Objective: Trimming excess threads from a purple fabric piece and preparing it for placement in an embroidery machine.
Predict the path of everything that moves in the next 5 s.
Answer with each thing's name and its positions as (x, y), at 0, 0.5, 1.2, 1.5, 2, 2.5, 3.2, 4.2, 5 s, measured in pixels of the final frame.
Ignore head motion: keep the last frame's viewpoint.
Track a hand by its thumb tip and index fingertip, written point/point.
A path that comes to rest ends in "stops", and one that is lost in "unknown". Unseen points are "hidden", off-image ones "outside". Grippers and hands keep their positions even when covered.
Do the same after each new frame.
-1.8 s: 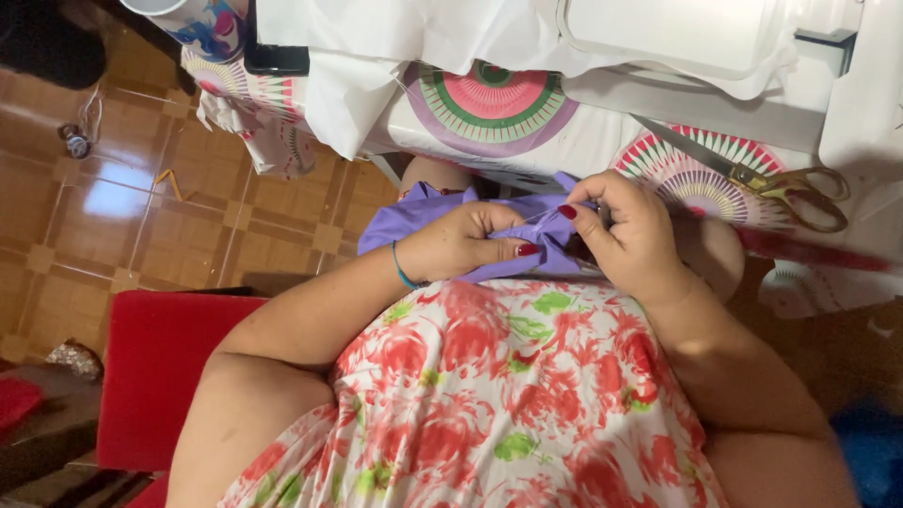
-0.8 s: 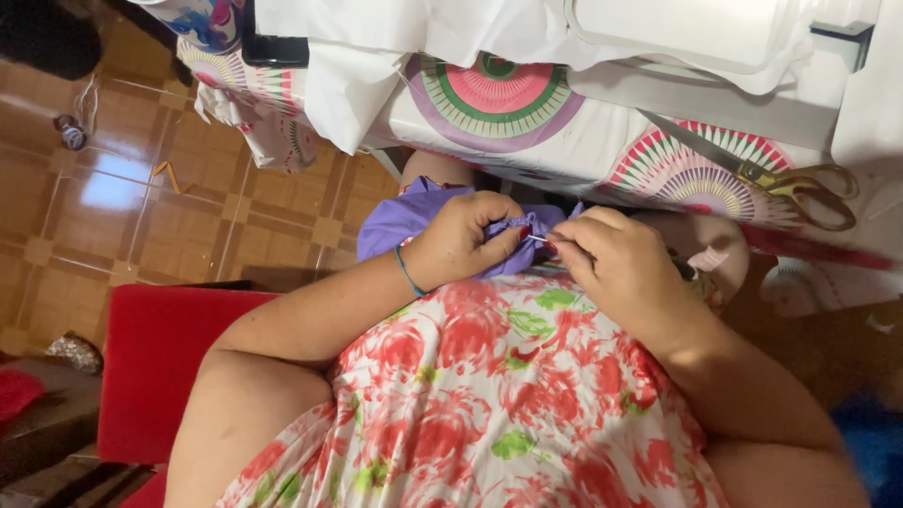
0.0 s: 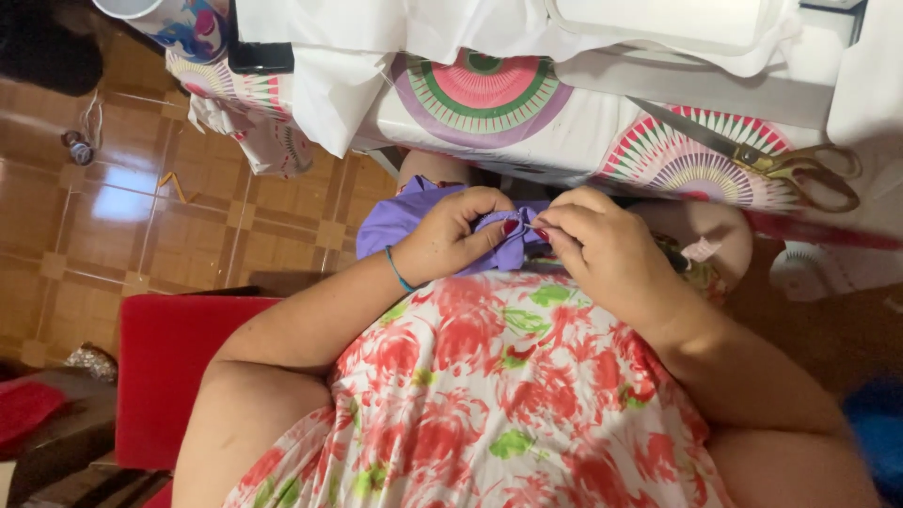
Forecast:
purple fabric piece: (420, 220) (423, 218) (421, 218) (420, 218) (420, 216) (467, 223) (504, 217) (471, 220) (442, 220)
small black-handled thread snips: (538, 227) (536, 224) (532, 223) (531, 223) (526, 219) (594, 191) hidden hidden (528, 206)
left hand: (511, 225)/(514, 223) (515, 230)/(518, 228) (513, 231)/(519, 231) (519, 238)/(520, 238) (527, 243)/(522, 243) (514, 233)/(521, 241) (493, 215)/(491, 232) (527, 215)/(527, 216) (500, 198)/(499, 185)
right hand: (546, 228)/(543, 222) (545, 225)/(538, 217) (540, 225)/(531, 214) (538, 223)/(531, 212) (531, 220)/(528, 210) (572, 196)/(564, 160) (580, 184)/(582, 180) (610, 161)/(593, 117) (549, 224)/(533, 201)

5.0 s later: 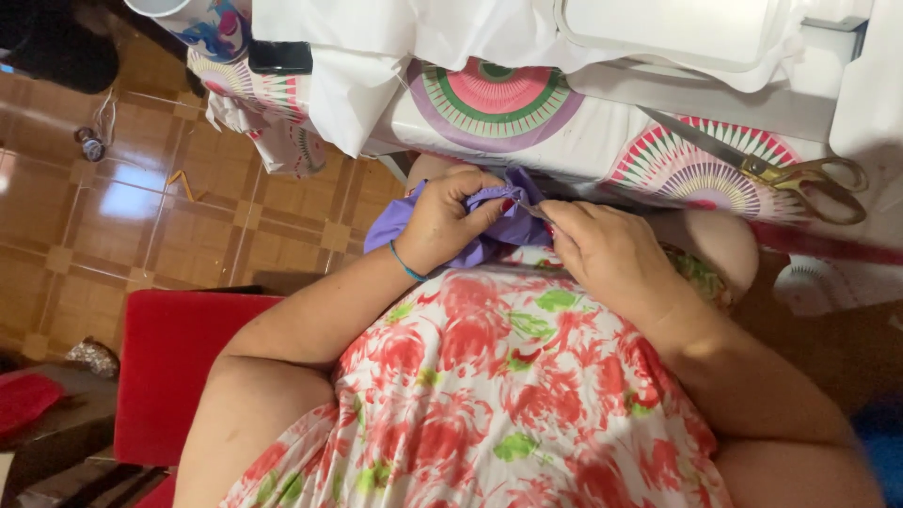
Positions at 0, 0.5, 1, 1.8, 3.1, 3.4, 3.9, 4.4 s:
purple fabric piece: (451, 223) (451, 221) (454, 221) (472, 218) (481, 227) (493, 228) (489, 224) (456, 223)
small black-handled thread snips: (536, 212) (536, 208) (533, 212) (582, 188) (588, 219) (579, 223) (571, 189) (556, 219)
left hand: (509, 203)/(508, 191) (506, 200)/(509, 194) (508, 204)/(511, 197) (521, 236)/(526, 236) (503, 211)/(511, 213) (531, 251)/(518, 213) (521, 227)/(516, 220) (519, 217)/(515, 213)
right hand: (557, 230)/(542, 207) (560, 232)/(540, 199) (554, 233)/(538, 204) (588, 205)/(580, 197) (554, 236)/(551, 212) (545, 237)/(545, 227) (565, 205)/(551, 178) (549, 223)/(548, 217)

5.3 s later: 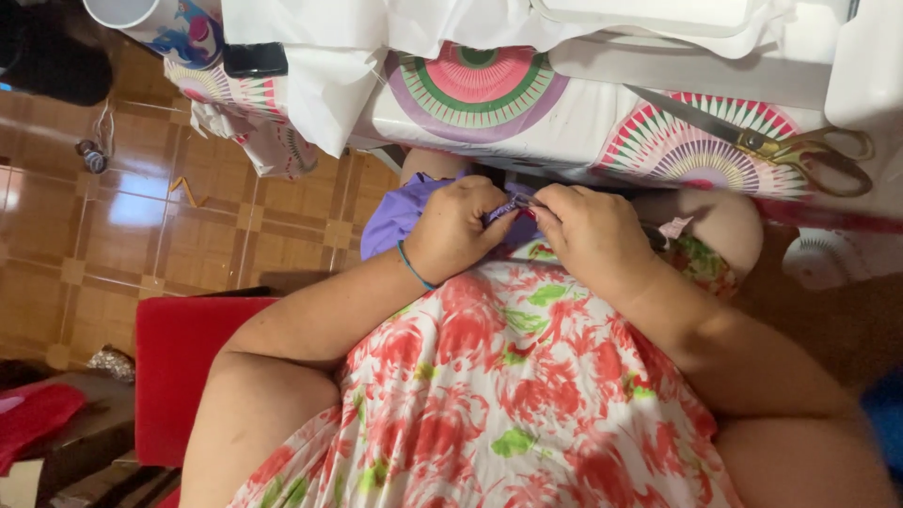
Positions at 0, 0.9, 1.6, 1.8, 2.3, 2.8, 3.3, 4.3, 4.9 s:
purple fabric piece: (416, 216) (421, 217) (423, 216) (423, 217) (433, 211) (437, 215) (451, 218) (444, 220) (451, 219)
small black-handled thread snips: (536, 206) (541, 207) (542, 207) (542, 207) (556, 169) (564, 215) (570, 218) (586, 208) (606, 191)
left hand: (515, 213)/(505, 212) (516, 210)/(516, 208) (516, 209)/(514, 213) (516, 212)/(514, 215) (524, 242)/(526, 246) (516, 223)/(522, 231) (508, 203)/(509, 230) (526, 238)/(531, 227) (523, 235)/(529, 228)
right hand: (536, 214)/(540, 205) (536, 212)/(537, 203) (539, 212)/(540, 202) (537, 213)/(538, 203) (553, 185)/(555, 173) (528, 238)/(522, 213) (527, 236)/(529, 201) (536, 207)/(536, 201) (564, 179)/(567, 178)

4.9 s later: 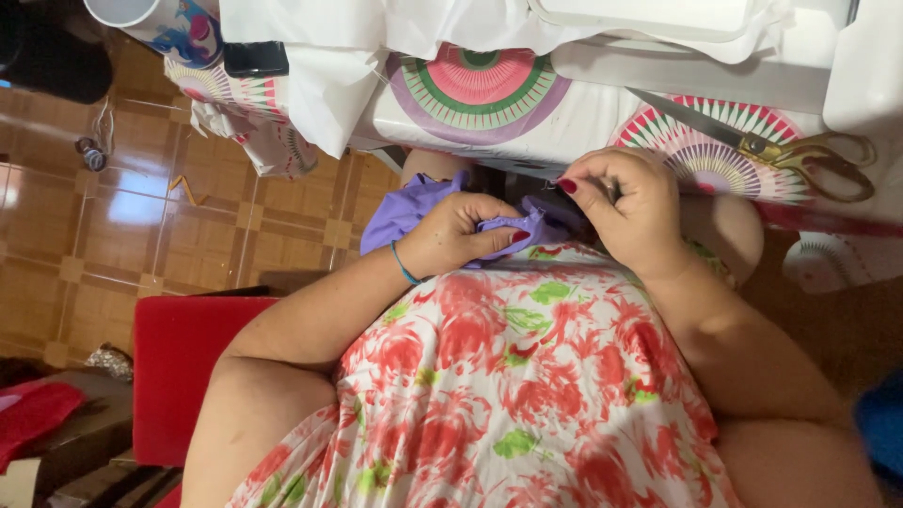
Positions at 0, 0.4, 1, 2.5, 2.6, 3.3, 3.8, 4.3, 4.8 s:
purple fabric piece: (451, 219) (444, 217) (445, 217) (471, 223) (475, 223) (463, 222) (453, 222) (457, 221) (435, 220)
small black-handled thread snips: (607, 190) (580, 212) (582, 211) hidden hidden (629, 241) (613, 203) (586, 216) (562, 227)
loose white thread: hidden hidden hidden hidden hidden hidden (546, 204) (624, 206) (591, 205)
left hand: (524, 235)/(530, 228) (524, 232)/(533, 226) (525, 232)/(531, 235) (492, 203)/(508, 213) (492, 203)/(509, 214) (522, 226)/(538, 220) (524, 231)/(536, 226) (517, 231)/(521, 225) (525, 236)/(528, 231)
right hand: (565, 178)/(568, 178) (530, 221)/(530, 203) (534, 221)/(535, 219) unknown

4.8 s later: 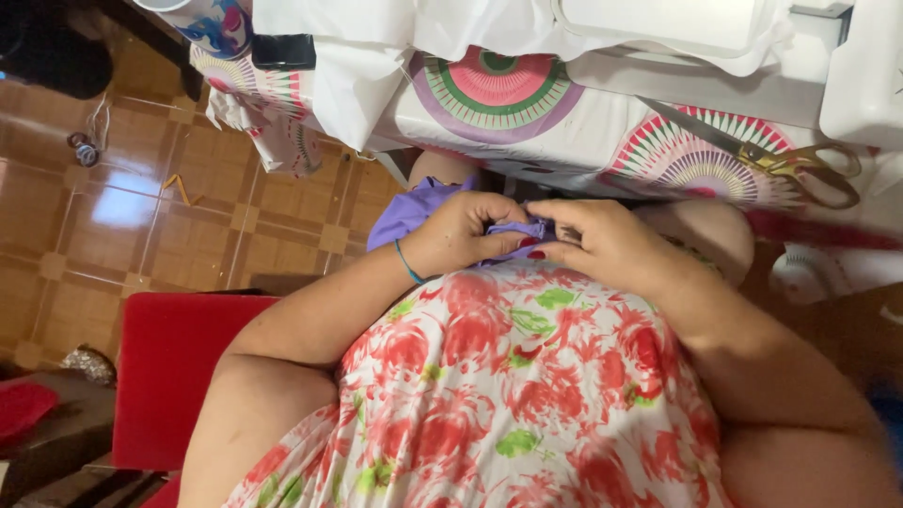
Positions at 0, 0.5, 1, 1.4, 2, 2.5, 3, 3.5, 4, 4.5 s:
purple fabric piece: (444, 220) (463, 223) (460, 225) (447, 229) (427, 213) (429, 208) (430, 210) (425, 210) (438, 215) (467, 214)
small black-handled thread snips: (567, 233) (654, 197) hidden hidden hidden hidden hidden hidden hidden hidden
loose white thread: (598, 211) (569, 209) (504, 193) (444, 179) outside outside outside hidden hidden hidden
left hand: (531, 240)/(534, 235) (525, 243)/(526, 239) (520, 243)/(521, 244) (512, 266)/(520, 256) (443, 233)/(450, 221) (441, 227)/(448, 217) (443, 230)/(452, 218) (440, 226)/(449, 219) (428, 200)/(426, 205) (411, 205)/(398, 214)
right hand: (545, 249)/(533, 213) (626, 185)/(613, 183) (727, 165)/(710, 171) (433, 130)/(438, 144) outside outside outside outside (460, 212)/(451, 193) (529, 206)/(523, 189)

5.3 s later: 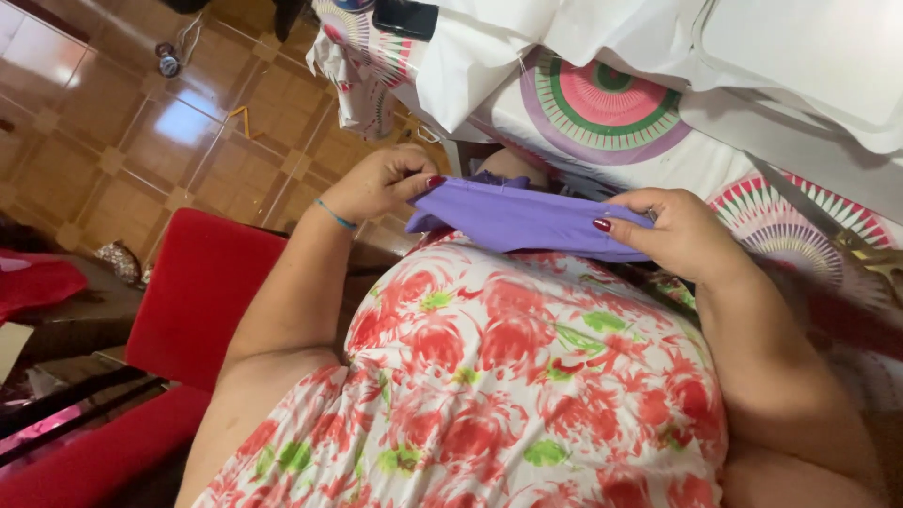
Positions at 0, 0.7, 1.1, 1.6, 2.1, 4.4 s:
purple fabric piece: (525, 219) (523, 227) (516, 237) (531, 230) (535, 235) (515, 217)
left hand: (439, 180)/(438, 187) (491, 205)/(490, 221) (567, 225)/(571, 207) (542, 190)/(543, 202) (560, 215)/(564, 207) outside
right hand: (604, 224)/(604, 207) (560, 234)/(564, 216) (560, 238)/(564, 220) (571, 213)/(571, 200) (565, 231)/(569, 215) (558, 241)/(553, 237)

